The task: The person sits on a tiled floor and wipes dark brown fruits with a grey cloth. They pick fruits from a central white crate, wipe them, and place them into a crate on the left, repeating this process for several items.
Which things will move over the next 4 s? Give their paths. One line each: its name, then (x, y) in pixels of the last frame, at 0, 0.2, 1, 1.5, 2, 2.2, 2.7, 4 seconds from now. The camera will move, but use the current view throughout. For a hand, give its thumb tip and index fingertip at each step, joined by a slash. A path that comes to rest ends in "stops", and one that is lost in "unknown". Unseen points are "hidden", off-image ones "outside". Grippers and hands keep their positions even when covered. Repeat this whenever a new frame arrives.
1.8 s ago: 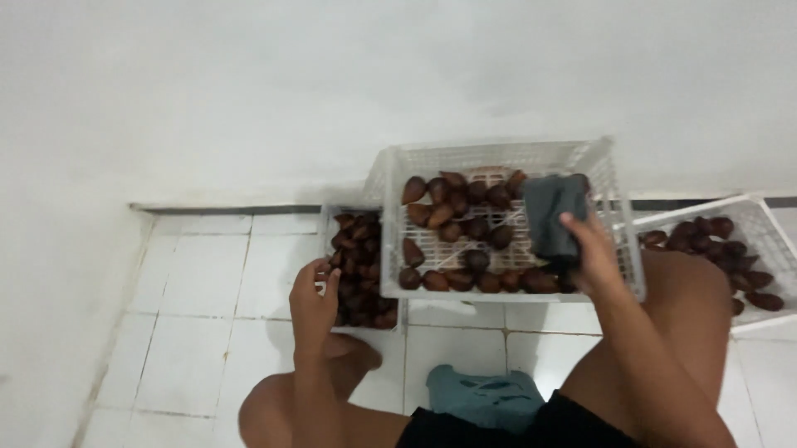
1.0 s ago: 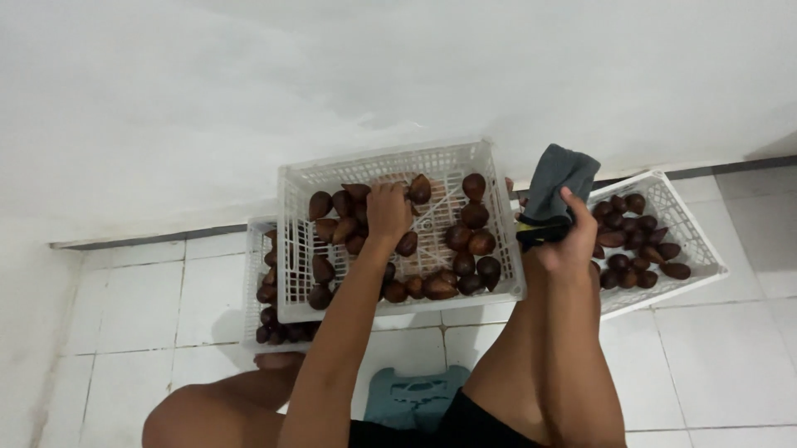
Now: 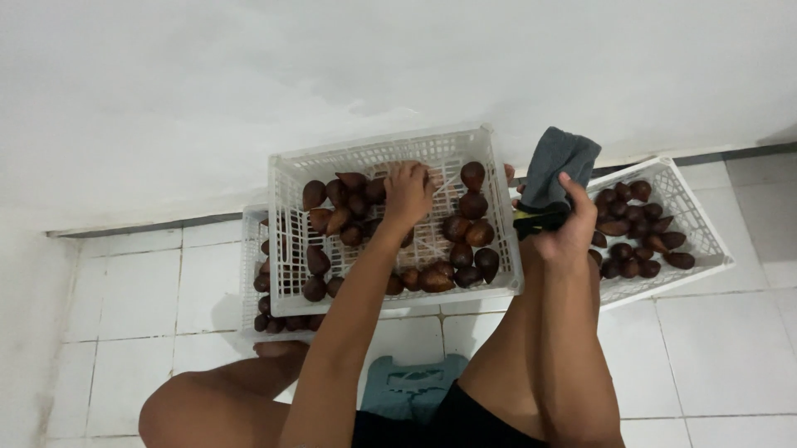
grey cloth: (557, 174) (554, 174) (414, 212) (382, 260) (380, 267) (381, 269) (427, 238) (378, 272)
dark brown salak fruit: (427, 182) (419, 176) (384, 244) (375, 298) (370, 286) (368, 282) (362, 270) (375, 294)
left hand: (436, 179)/(428, 171) (431, 188)/(407, 174) (385, 260)/(373, 233) (384, 301)/(387, 286) (382, 294)/(386, 286) (381, 299)/(387, 293) (377, 288)/(355, 265) (379, 290)/(382, 284)
right hand: (563, 173)/(544, 174) (561, 171)/(542, 172) (425, 219)/(430, 191) (392, 243)/(401, 258) (386, 263)/(391, 250) (390, 253)/(400, 265) (445, 209)/(440, 217) (378, 286)/(393, 274)

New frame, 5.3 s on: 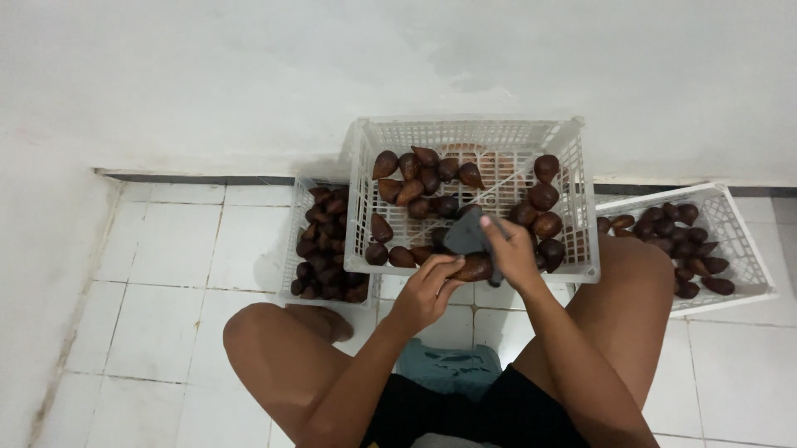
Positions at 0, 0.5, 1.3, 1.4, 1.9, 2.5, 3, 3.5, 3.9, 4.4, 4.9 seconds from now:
grey cloth: (470, 235) (462, 246) (480, 237) (460, 250) (495, 237) (497, 237) (444, 264) (473, 245) (475, 253) (462, 263) (506, 244)
dark brown salak fruit: (471, 268) (450, 266) (457, 254) (459, 255) (468, 263) (471, 269) (458, 258) (445, 246) (464, 281) (446, 276) (467, 266)
left hand: (464, 278)/(467, 262) (459, 273)/(451, 262) (453, 261)/(458, 243) (457, 270)/(459, 254) (459, 265)/(467, 258) (464, 278)/(472, 262) (453, 268)/(449, 263) (451, 259)/(438, 229) (470, 291)/(469, 262) (462, 282)/(456, 266) (467, 279)/(462, 243)
right hand: (478, 215)/(472, 230) (459, 257)/(464, 222) (489, 254)/(492, 212) (449, 265)/(464, 230) (499, 235)/(510, 215) (511, 230)/(505, 228) (449, 284)/(441, 246) (480, 239)/(474, 243) (484, 240)/(482, 260) (470, 262)/(460, 238) (531, 233)/(515, 231)

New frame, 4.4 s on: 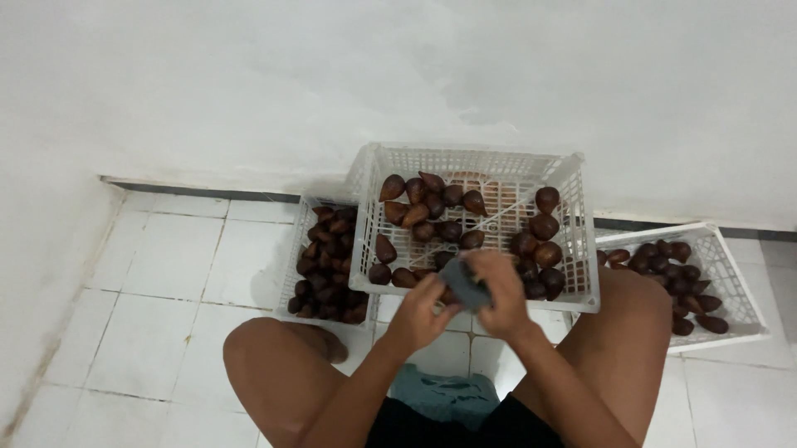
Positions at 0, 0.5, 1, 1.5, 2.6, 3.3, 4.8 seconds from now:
grey cloth: (464, 284) (506, 269) (470, 280) (497, 278) (448, 299) (488, 272) (458, 288)
dark brown salak fruit: (448, 296) (470, 287) (455, 300) (461, 286) hidden (475, 312) (446, 308)
left hand: (464, 303)/(459, 287) (470, 300)/(466, 264) (464, 308)/(464, 293) (468, 297)/(464, 269) (455, 299)/(464, 284) (475, 314)/(481, 301) (464, 313)/(463, 298)
right hand: (473, 283)/(463, 260) (531, 258)/(515, 257) (486, 280)/(474, 264) (507, 306)/(506, 262) (460, 333)/(446, 281) (499, 274)/(499, 272) (463, 293)/(463, 274)

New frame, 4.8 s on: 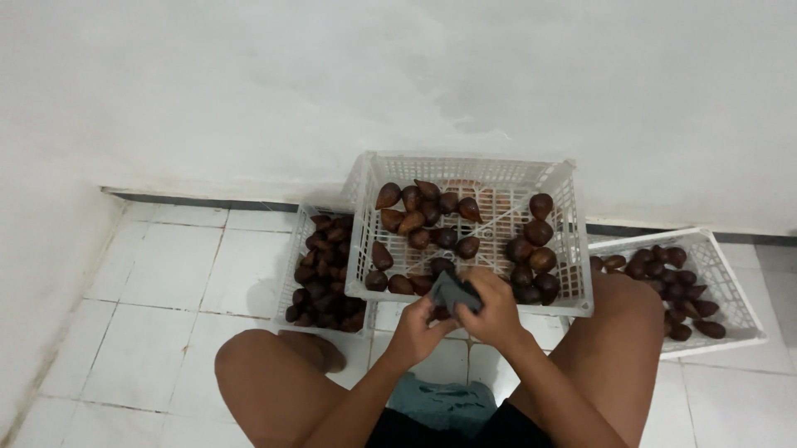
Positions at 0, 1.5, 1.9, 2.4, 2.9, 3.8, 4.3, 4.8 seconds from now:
grey cloth: (453, 292) (480, 275) (479, 275) (440, 300) (425, 290) (367, 339) (352, 306) (323, 288)
dark brown salak fruit: (441, 312) (458, 303) (445, 296) (422, 316) (388, 302) (341, 346) hidden hidden
left hand: (459, 318)/(458, 303) (470, 319)/(459, 296) (453, 303)/(452, 294) (421, 307)/(413, 326) (380, 301)/(385, 291) (247, 249)/(249, 240) (257, 268)/(251, 259) (249, 271)/(244, 269)
right hand: (458, 298)/(458, 279) (481, 274)/(481, 272) (477, 280)/(489, 257) (432, 322)/(431, 277) (404, 299)/(413, 272) (347, 338)/(355, 338) (329, 295)/(355, 296) (300, 291)/(326, 290)

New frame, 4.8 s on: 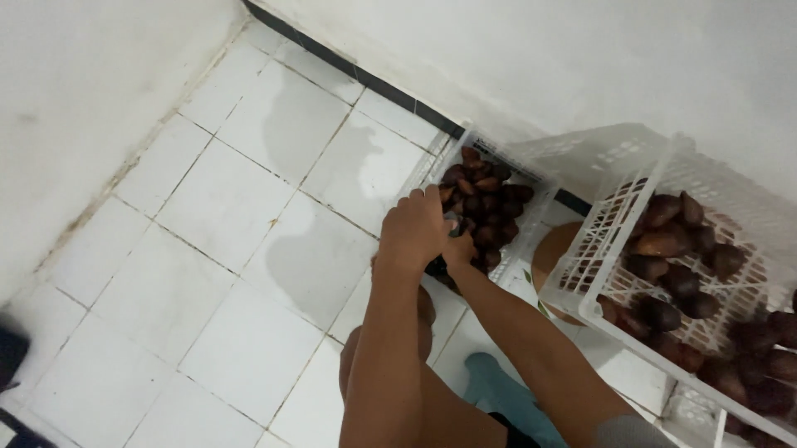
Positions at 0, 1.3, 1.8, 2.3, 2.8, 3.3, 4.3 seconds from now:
grey cloth: (446, 239) outside outside outside outside (785, 342) (745, 327)
dark brown salak fruit: (726, 260) (726, 260) (726, 260) (695, 249) (742, 303) (753, 324) (708, 339)
left hand: (450, 221)/(435, 210) (602, 260)/(614, 241) (713, 274)/(732, 260) (672, 252)/(700, 241) (745, 310)/(729, 282) (767, 350)/(744, 303) (721, 338)/(735, 332)
right hand: (425, 232)/(443, 239) outside outside outside outside outside/(791, 322) (735, 332)/(768, 313)

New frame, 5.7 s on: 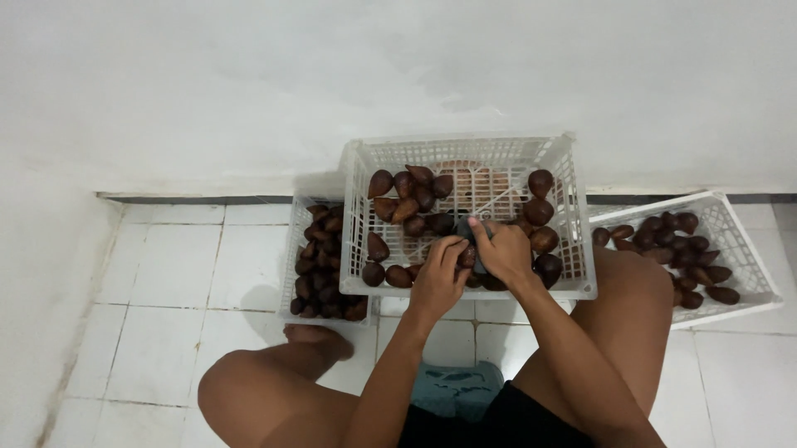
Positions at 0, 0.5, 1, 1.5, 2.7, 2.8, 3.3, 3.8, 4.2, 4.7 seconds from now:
grey cloth: (472, 236) (501, 222) (450, 238) (466, 232) (465, 244) (479, 239) (469, 238) (462, 248) (474, 238) (457, 241)
dark brown salak fruit: (466, 255) (445, 235) (429, 245) (447, 244) (455, 254) (464, 250) (456, 248) (440, 256) (461, 246) (442, 257)
left hand: (465, 268)/(468, 243) (452, 245)/(437, 219) (444, 239)/(433, 221) (452, 246)/(452, 236) (459, 258)/(457, 244) (463, 258)/(458, 238) (463, 253)/(459, 239) (453, 253)/(454, 241) (463, 255)/(457, 230) (452, 252)/(450, 241)
right hand: (474, 216)/(487, 251) (522, 191)/(523, 205) (446, 257)/(444, 217) (463, 227)/(464, 216) (461, 236)/(460, 227) (477, 209)/(473, 218) (477, 224)/(471, 222) (453, 261)/(452, 236) (465, 212)/(476, 225) (458, 250)/(447, 227)

